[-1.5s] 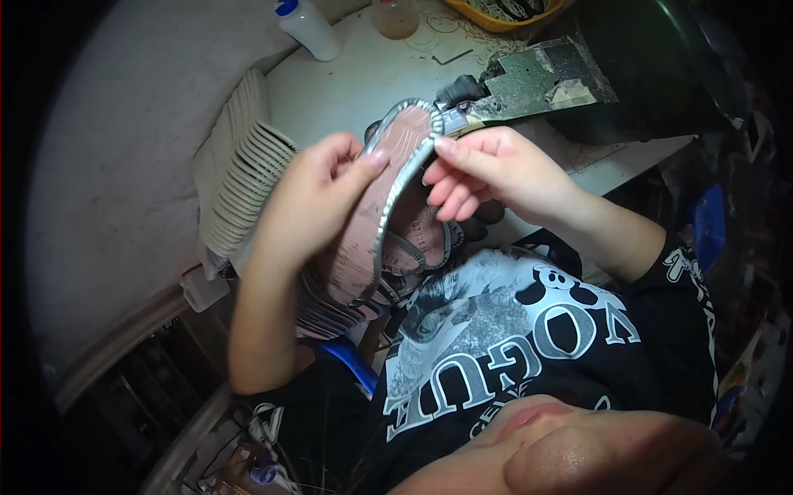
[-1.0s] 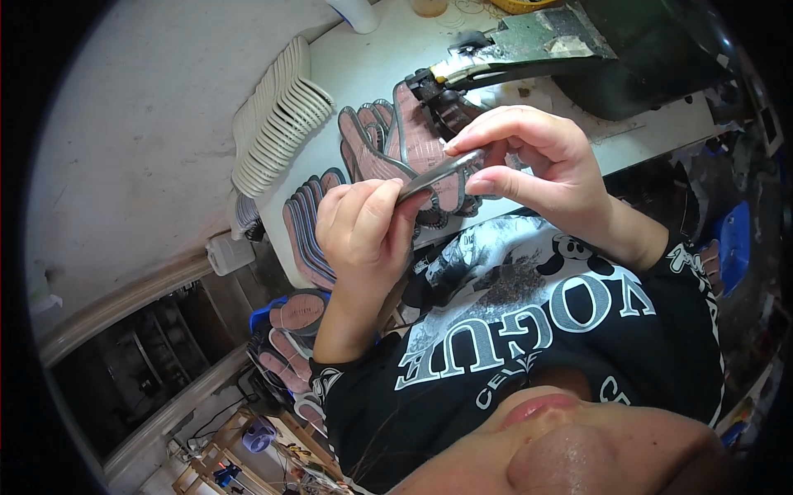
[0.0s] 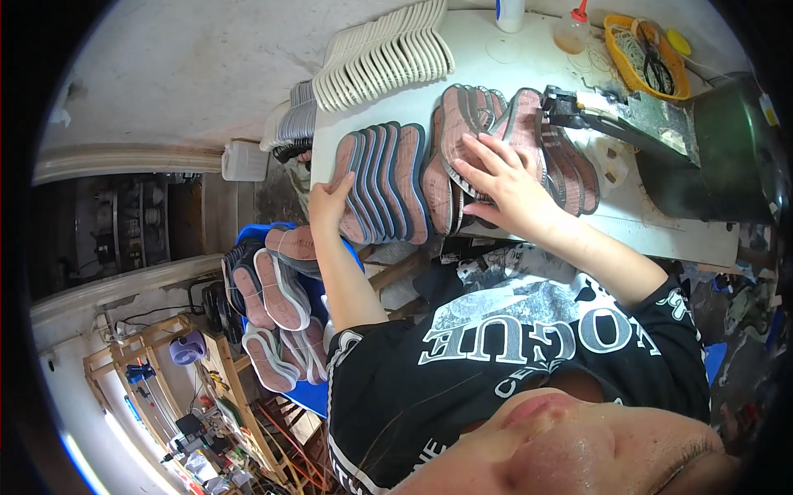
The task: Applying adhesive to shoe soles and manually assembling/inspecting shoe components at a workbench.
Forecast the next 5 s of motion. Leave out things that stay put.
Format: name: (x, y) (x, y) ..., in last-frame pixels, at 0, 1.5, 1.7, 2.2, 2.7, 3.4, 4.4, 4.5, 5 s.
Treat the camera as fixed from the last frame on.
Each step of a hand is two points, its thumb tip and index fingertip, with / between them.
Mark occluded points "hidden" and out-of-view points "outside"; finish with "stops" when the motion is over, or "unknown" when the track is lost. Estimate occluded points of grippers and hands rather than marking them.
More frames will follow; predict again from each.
pink insole with gray edging: (461, 136) (486, 130) stops
pink insole with gray edging: (347, 188) (532, 166) (534, 154) (570, 117) (565, 104) (523, 100) (533, 125) (531, 128) (552, 124)
left hand: (352, 179)/(328, 189) (552, 175)/(532, 139) (546, 130)/(532, 106) (572, 79)/(545, 64) (565, 61)/(542, 70) (527, 70)/(527, 57) (545, 121)/(545, 108) (549, 124)/(547, 110) (573, 111)/(562, 92)
right hand: (476, 206)/(465, 163) (531, 212)/(531, 212) (544, 236)/(524, 208) (583, 170)/(561, 158) (577, 159)/(554, 162) (561, 175)/(551, 166) (602, 147)/(599, 153) (597, 156)/(595, 155) (574, 208)/(546, 186)

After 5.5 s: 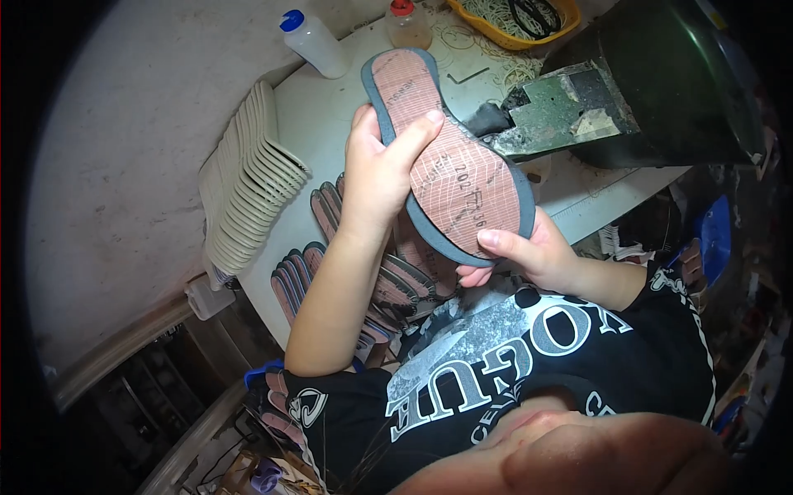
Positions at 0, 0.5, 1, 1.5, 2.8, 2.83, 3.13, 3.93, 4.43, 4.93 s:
pink insole with gray edging: (444, 161) (423, 155) (399, 167) (415, 200) (433, 145) (433, 149) (430, 174) (446, 220) (467, 201) (357, 234)
left hand: (434, 116)/(424, 110) (440, 155)/(439, 105) (417, 155)/(401, 136) (418, 144)/(401, 165) (430, 132)/(419, 64) (436, 142)/(437, 77) (438, 171)/(422, 134) (424, 151)/(409, 184) (422, 141)/(394, 192) (259, 275)/(273, 286)
right hand: (483, 238)/(458, 236) (472, 186)/(442, 212) (470, 160)/(436, 184) (438, 157)/(424, 163) (463, 209)/(443, 229) (464, 208)/(444, 230) (476, 196)/(449, 224) (444, 160)/(431, 176) (509, 221)/(491, 222) (423, 295)/(393, 234)

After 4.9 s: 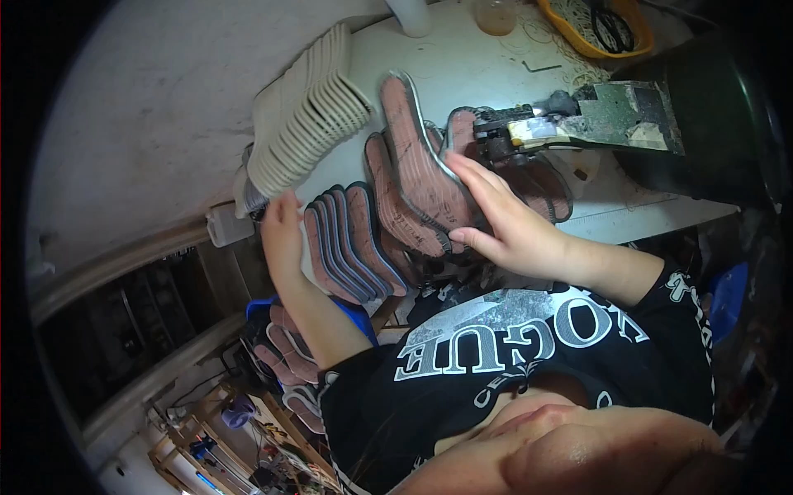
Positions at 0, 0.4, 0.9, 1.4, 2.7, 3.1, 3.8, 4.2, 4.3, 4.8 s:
pink insole with gray edging: (326, 257) (313, 252) (512, 191) (481, 142) (480, 99) (462, 103) (427, 116) (473, 146) (476, 148) (489, 131)
left hand: (297, 195)/(305, 213) (313, 228)/(286, 240) (524, 190)/(515, 149) (504, 121)/(476, 100) (470, 101)/(453, 72) (456, 101)/(433, 98) (445, 94)/(423, 96) (464, 109)/(450, 131) (466, 107)/(456, 134) (470, 96)/(438, 114)
right hand: (464, 239)/(452, 170) (483, 264)/(470, 250) (531, 220)/(477, 184) (523, 219)/(505, 205) (508, 148)/(482, 154) (527, 126)/(497, 152) (493, 89)/(475, 113) (490, 108)/(478, 121) (486, 149)/(482, 159) (500, 128)/(492, 146)

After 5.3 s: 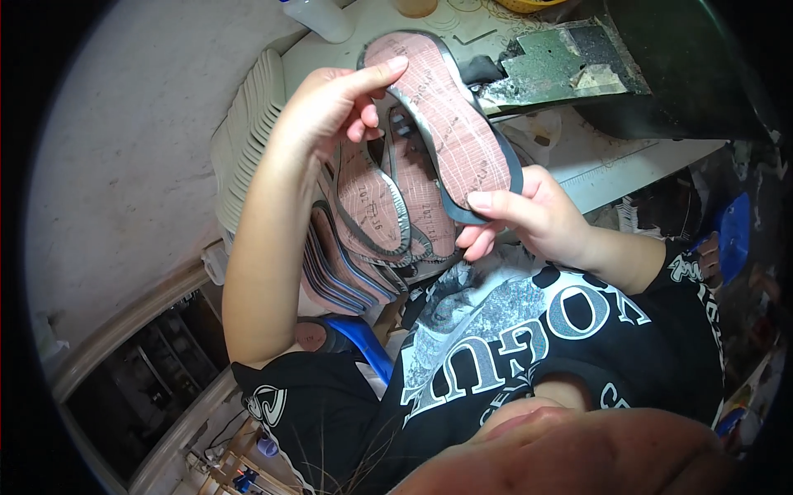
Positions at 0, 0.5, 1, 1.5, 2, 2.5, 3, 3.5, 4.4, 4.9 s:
pink insole with gray edging: (444, 121) (448, 109) (413, 145) (455, 192) (490, 193) (371, 227) (365, 214) stops
pink insole with gray edging: (322, 278) (322, 278) hidden hidden hidden hidden (299, 257) (461, 204) (452, 127) (441, 139)
left hand: (400, 65)/(383, 95) (451, 107)/(453, 65) (443, 122)/(411, 123) (449, 116)/(425, 155) (447, 131)/(404, 194) (253, 196)/(295, 204) (300, 242)/(271, 257) (458, 211)/(440, 164) (430, 64)/(411, 66) (450, 66)/(414, 42)
right hand: (477, 203)/(463, 224) (495, 159)/(457, 183) (486, 111)/(449, 139) (486, 115)/(469, 150) (548, 230)/(528, 231) (424, 261)/(430, 210) (466, 269)/(453, 241) (472, 244)/(434, 229) (507, 190)/(485, 186) (488, 180)/(470, 200)

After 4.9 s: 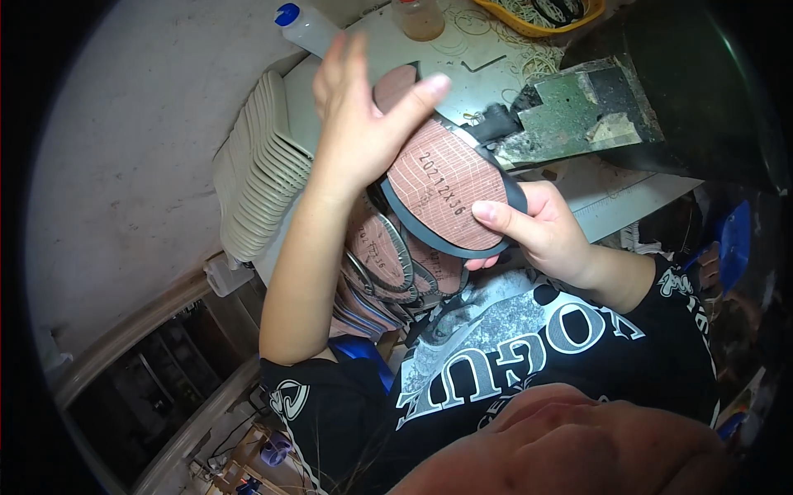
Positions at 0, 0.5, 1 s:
pink insole with gray edging: (436, 171) (418, 166) (399, 164)
left hand: (442, 99)/(409, 73) (435, 155)/(405, 128) (404, 128)/(372, 143)
right hand: (480, 212)/(463, 232) (478, 203)/(454, 216) (468, 140)/(450, 172)

